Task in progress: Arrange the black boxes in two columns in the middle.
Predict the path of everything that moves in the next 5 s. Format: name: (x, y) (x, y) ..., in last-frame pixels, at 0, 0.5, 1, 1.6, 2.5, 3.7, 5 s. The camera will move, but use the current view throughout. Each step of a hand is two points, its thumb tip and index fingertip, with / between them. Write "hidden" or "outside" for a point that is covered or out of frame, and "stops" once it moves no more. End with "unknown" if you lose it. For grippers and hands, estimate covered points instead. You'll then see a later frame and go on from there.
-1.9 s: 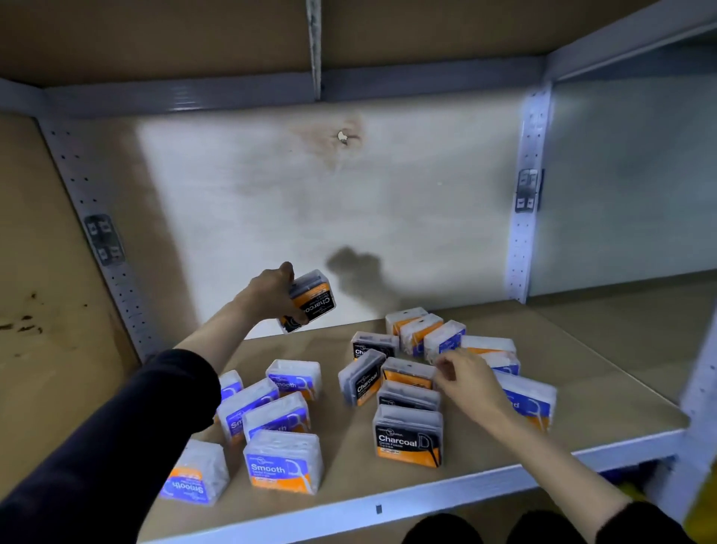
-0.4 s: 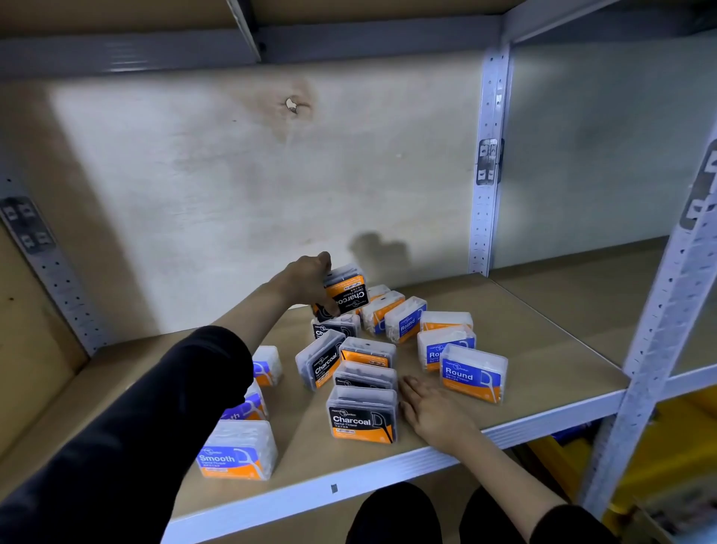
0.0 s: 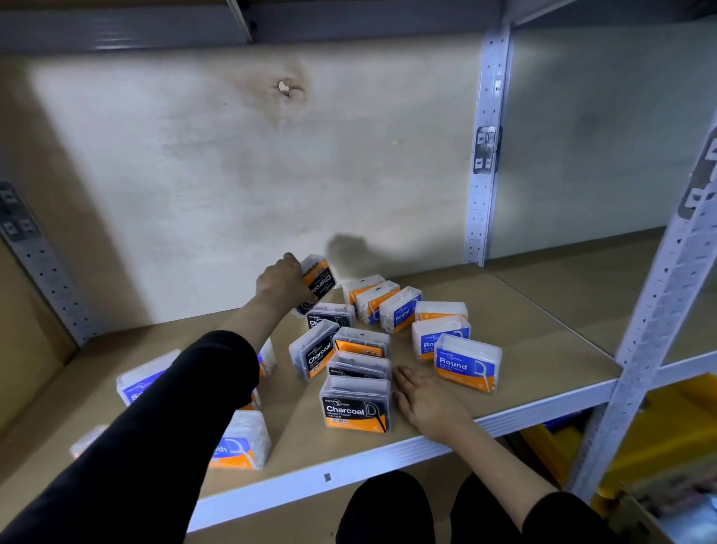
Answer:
black Charcoal floss box: (315, 283) (308, 306) (291, 345) (291, 344) (288, 322) (287, 324) (288, 307)
left hand: (313, 297)/(288, 269) (300, 324)/(282, 295) (302, 331)/(293, 325) (308, 323)/(300, 325) (300, 331)/(296, 337) (279, 324)/(286, 317) (285, 328)/(273, 318)
right hand: (392, 388)/(391, 362) (392, 389)/(391, 362) (393, 388)/(392, 362) (393, 386)/(390, 362) (341, 310)/(342, 317) (352, 311)/(343, 307) (352, 314)/(343, 316)

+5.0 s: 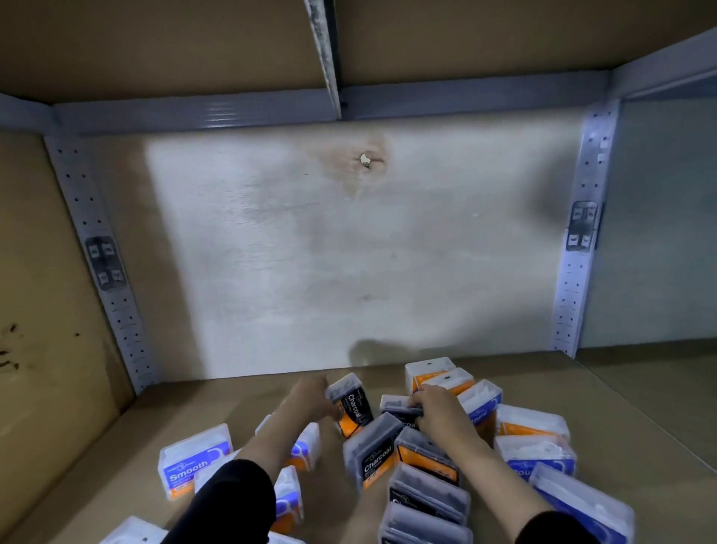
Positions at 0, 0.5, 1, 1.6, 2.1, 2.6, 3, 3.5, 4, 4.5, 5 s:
black Charcoal floss box: (350, 405) (352, 409) (356, 416) (362, 418) (362, 418) (347, 428) stops
black Charcoal floss box: (427, 455) (427, 455) (427, 455) (427, 455) (427, 455) (430, 458) (426, 455) (438, 455) (438, 456) (435, 454) (435, 439)
left hand: (338, 413)/(328, 402) (325, 425)/(324, 409) (341, 417)/(352, 395) (344, 413)/(352, 401) (344, 418)/(357, 401) (379, 421)/(383, 413) (368, 440)/(383, 425) (350, 446)/(363, 428) (384, 453)/(378, 418) (379, 447)/(382, 413) (383, 447)/(382, 423)
right hand: (417, 408)/(405, 407) (418, 410)/(406, 406) (419, 410)/(409, 409) (422, 403)/(407, 407) (419, 407)/(403, 402) (425, 434)/(417, 427) (428, 458)/(418, 438) (451, 434)/(437, 422) (443, 443)/(434, 431) (426, 445)/(427, 424) (438, 465)/(451, 433)

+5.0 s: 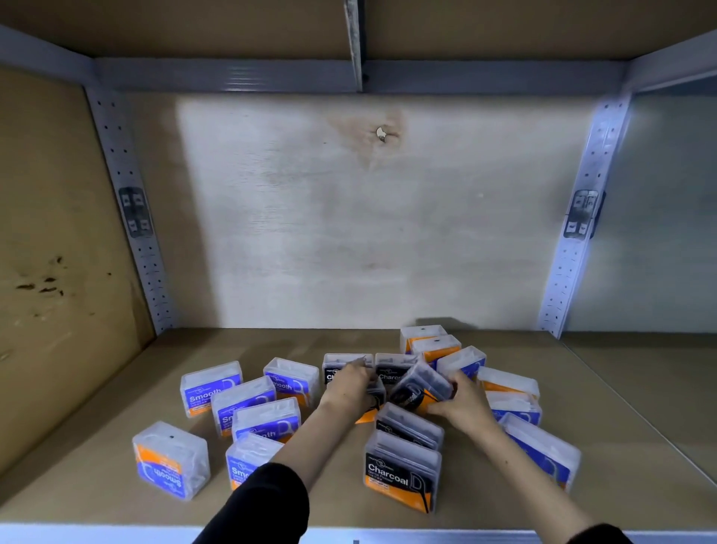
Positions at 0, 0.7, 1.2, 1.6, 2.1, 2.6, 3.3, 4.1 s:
black Charcoal floss box: (345, 367) (345, 367) (345, 367) (356, 357) (359, 356) (357, 357) (355, 359) (349, 361)
black Charcoal floss box: (369, 399) (363, 400) (356, 393) (355, 392) (356, 389) (355, 387) (351, 387) (350, 376)
black Charcoal floss box: (420, 388) (419, 401) (403, 393) (399, 388) (402, 387) (401, 385) (399, 387) (400, 376)
left hand: (374, 390)/(376, 372) (343, 399)/(353, 375) (335, 380)/(346, 368) (345, 390)/(351, 345) (351, 393)/(353, 352) (345, 389)/(353, 347) (343, 378)/(350, 363) (378, 458)/(383, 434)
right hand: (421, 408)/(435, 385) (430, 408)/(428, 384) (422, 382)/(406, 364) (399, 385)/(391, 351) (397, 392)/(387, 351) (392, 386)/(385, 355) (395, 379)/(384, 365) (406, 432)/(395, 403)

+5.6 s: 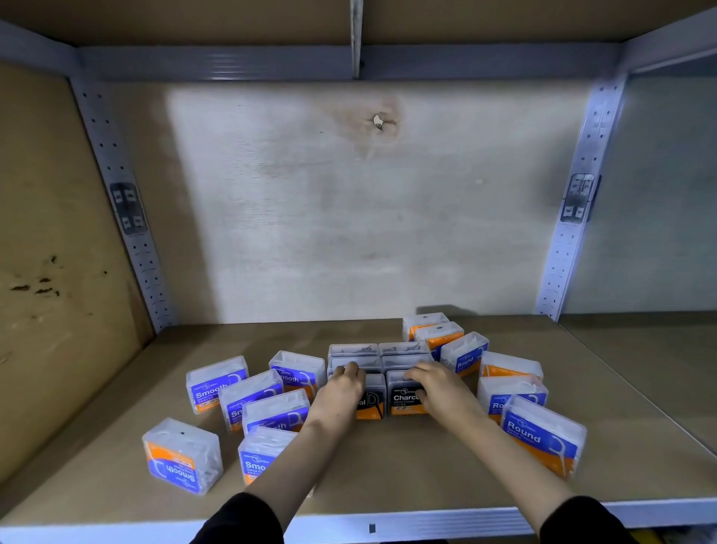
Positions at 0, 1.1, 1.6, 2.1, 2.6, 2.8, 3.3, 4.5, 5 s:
left hand: (343, 386)/(357, 364) (344, 383)/(357, 360) (362, 370)/(345, 347) (335, 359)/(337, 346) (321, 375)/(320, 362) (324, 378)/(320, 365) (320, 379)/(315, 367) (321, 365)/(331, 352) (321, 364)/(329, 352)
right hand: (416, 383)/(399, 368) (407, 389)/(398, 370) (411, 357)/(416, 341) (443, 349)/(430, 345) (441, 353)/(437, 348) (441, 356)/(437, 351) (444, 363)/(435, 360) (434, 348)/(429, 340) (435, 351)/(431, 345)

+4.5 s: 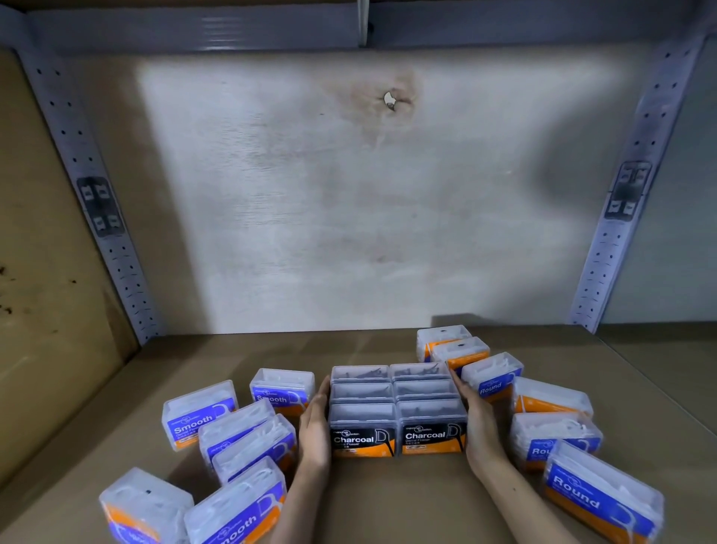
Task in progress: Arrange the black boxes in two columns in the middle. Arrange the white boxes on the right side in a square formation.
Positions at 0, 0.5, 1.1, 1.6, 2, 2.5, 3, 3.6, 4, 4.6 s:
white and blue Round floss box: (551, 399) (551, 399) (551, 399) (551, 399) (551, 399) (551, 399) (551, 399) (551, 397) (614, 422) (627, 431)
white and blue Round floss box: (553, 436) (553, 436) (553, 436) (553, 436) (553, 436) (553, 436) (553, 436) (568, 438) (569, 438) (557, 430)
left hand: (323, 391)/(334, 373) (322, 389)/(332, 374) (315, 406)/(325, 390) (323, 450)/(326, 425) (349, 520)/(341, 478) (467, 520)/(467, 493) (519, 457)/(519, 439) (556, 427)/(554, 413) (554, 427)/(557, 409) (538, 424)/(544, 396)
right hand: (457, 374)/(450, 362) (458, 377)/(453, 370) (468, 389)/(463, 378) (487, 438)/(467, 422) (503, 482)/(479, 488) (520, 536)/(511, 521) (584, 457)/(570, 442) (559, 397)/(549, 378) (624, 410)/(612, 390) (599, 400)/(581, 375)

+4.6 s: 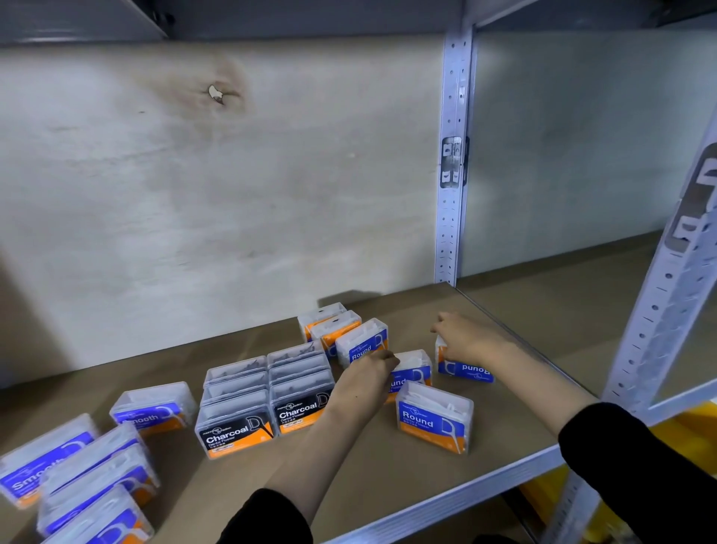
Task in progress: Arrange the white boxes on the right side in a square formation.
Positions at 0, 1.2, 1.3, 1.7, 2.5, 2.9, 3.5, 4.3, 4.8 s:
white and blue Round floss box: (464, 360) (494, 368) (498, 369) (494, 366) (451, 347) stops
white and blue Round floss box: (406, 374) (404, 373) (404, 373) (404, 370) (404, 359) (403, 359) (400, 360) (400, 360) hidden
white and blue Round floss box: (435, 417) (435, 417) (435, 417) (435, 417) (435, 417) (435, 417) (435, 417) (461, 404) (471, 380)
white and blue Round floss box: (362, 341) (362, 341) (362, 341) (362, 341) (362, 341) (362, 341) (370, 334) (355, 331) (402, 355)
left hand: (392, 373)/(399, 349) (390, 369)/(394, 347) (391, 370)/(394, 348) (392, 377)/(394, 348) (395, 360)/(396, 335) (396, 361)/(398, 333) (376, 336)/(376, 323) (356, 324)/(345, 305) (403, 349)/(395, 323)
right hand: (442, 341)/(431, 324) (519, 397)/(523, 379) (515, 399)/(528, 370) (504, 360)/(491, 333) (462, 341)/(450, 323) (461, 342)/(450, 323) (440, 367)/(437, 362) (465, 403)/(453, 379) (482, 370)/(459, 342)

